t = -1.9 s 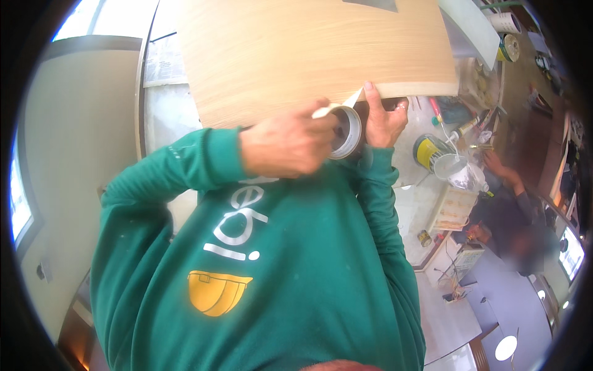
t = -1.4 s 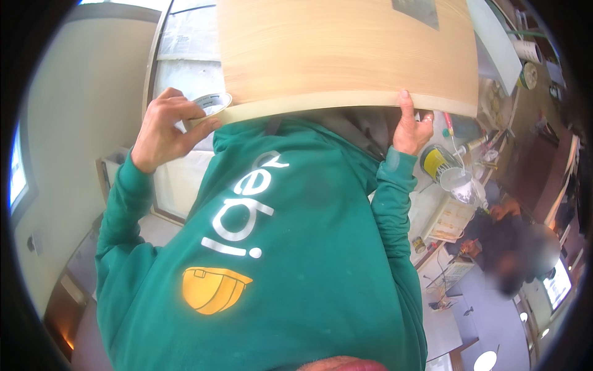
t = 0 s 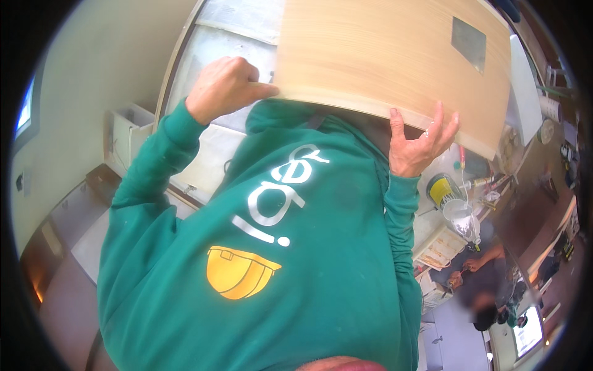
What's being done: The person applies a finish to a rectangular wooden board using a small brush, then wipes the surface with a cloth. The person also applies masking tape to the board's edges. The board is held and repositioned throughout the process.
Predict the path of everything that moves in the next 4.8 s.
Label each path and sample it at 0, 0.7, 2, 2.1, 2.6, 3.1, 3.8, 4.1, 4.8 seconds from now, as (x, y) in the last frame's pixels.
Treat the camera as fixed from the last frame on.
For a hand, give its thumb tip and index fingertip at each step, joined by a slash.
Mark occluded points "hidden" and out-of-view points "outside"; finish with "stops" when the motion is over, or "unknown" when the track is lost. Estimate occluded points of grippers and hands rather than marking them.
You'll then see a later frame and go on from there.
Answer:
rectangular wooden board: (394, 51) (395, 52) (394, 55) (394, 55) (393, 56) (392, 56) (394, 57) (397, 55) (415, 33)

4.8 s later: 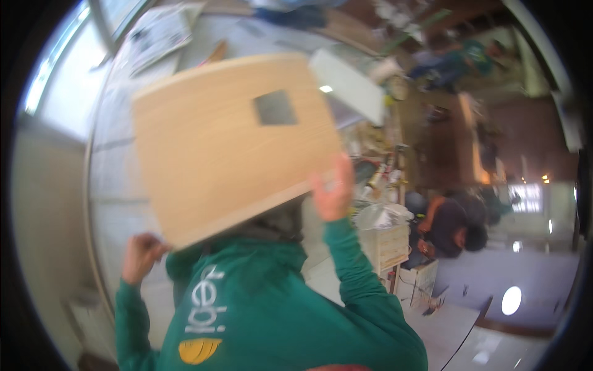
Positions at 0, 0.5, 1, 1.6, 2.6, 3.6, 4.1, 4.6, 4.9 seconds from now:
rectangular wooden board: (233, 141) (235, 140) (232, 136) (229, 136) (239, 140) (238, 139) (216, 164) (209, 171) (207, 175)
masking tape roll: hidden hidden hidden hidden (158, 255) (153, 257) (166, 257) (164, 269) (164, 270)
flat metal scraper blade: (275, 109) (273, 105) (272, 104) (272, 117) (322, 235) (334, 204) (223, 229) (191, 243) (189, 244)
left hand: (169, 245)/(162, 251) (172, 248)/(163, 252) (169, 246)/(160, 248) (171, 244)/(162, 245) (219, 242)/(223, 227) (187, 252)/(189, 246) (166, 260)/(155, 239) (181, 274)/(169, 269) (183, 272)/(170, 273)
right hand: (311, 179)/(334, 157) (265, 120)/(295, 95) (264, 123)/(295, 92) (286, 117)/(292, 108) (313, 211)/(311, 196) (360, 189)/(315, 173) (236, 210)/(232, 196) (198, 223)/(195, 210) (198, 225)/(196, 211)

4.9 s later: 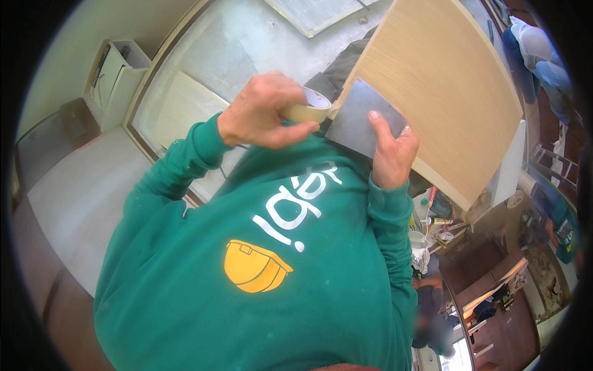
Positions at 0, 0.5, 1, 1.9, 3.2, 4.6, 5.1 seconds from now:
rectangular wooden board: (437, 97) (438, 99) (438, 105) (439, 111) (441, 111) (436, 109) (458, 111)
masking tape roll: (306, 106) (308, 106) (308, 111) (309, 115) (317, 126) (313, 69) (325, 25)
flat metal scraper blade: (365, 119) (357, 138) (349, 143) (343, 150) (355, 150) (433, 237) (442, 234)
left hand: (309, 125)/(296, 112) (312, 123)/(300, 110) (312, 127)/(297, 117) (308, 135)/(308, 122) (314, 149)/(308, 145) (317, 90)/(320, 71) (332, 33)/(331, 32)
right hand: (376, 111)/(383, 98) (370, 131)/(374, 116) (354, 138)/(360, 120) (351, 144)/(356, 124) (357, 138)/(361, 121) (441, 232)/(461, 216) (468, 219)/(455, 209)

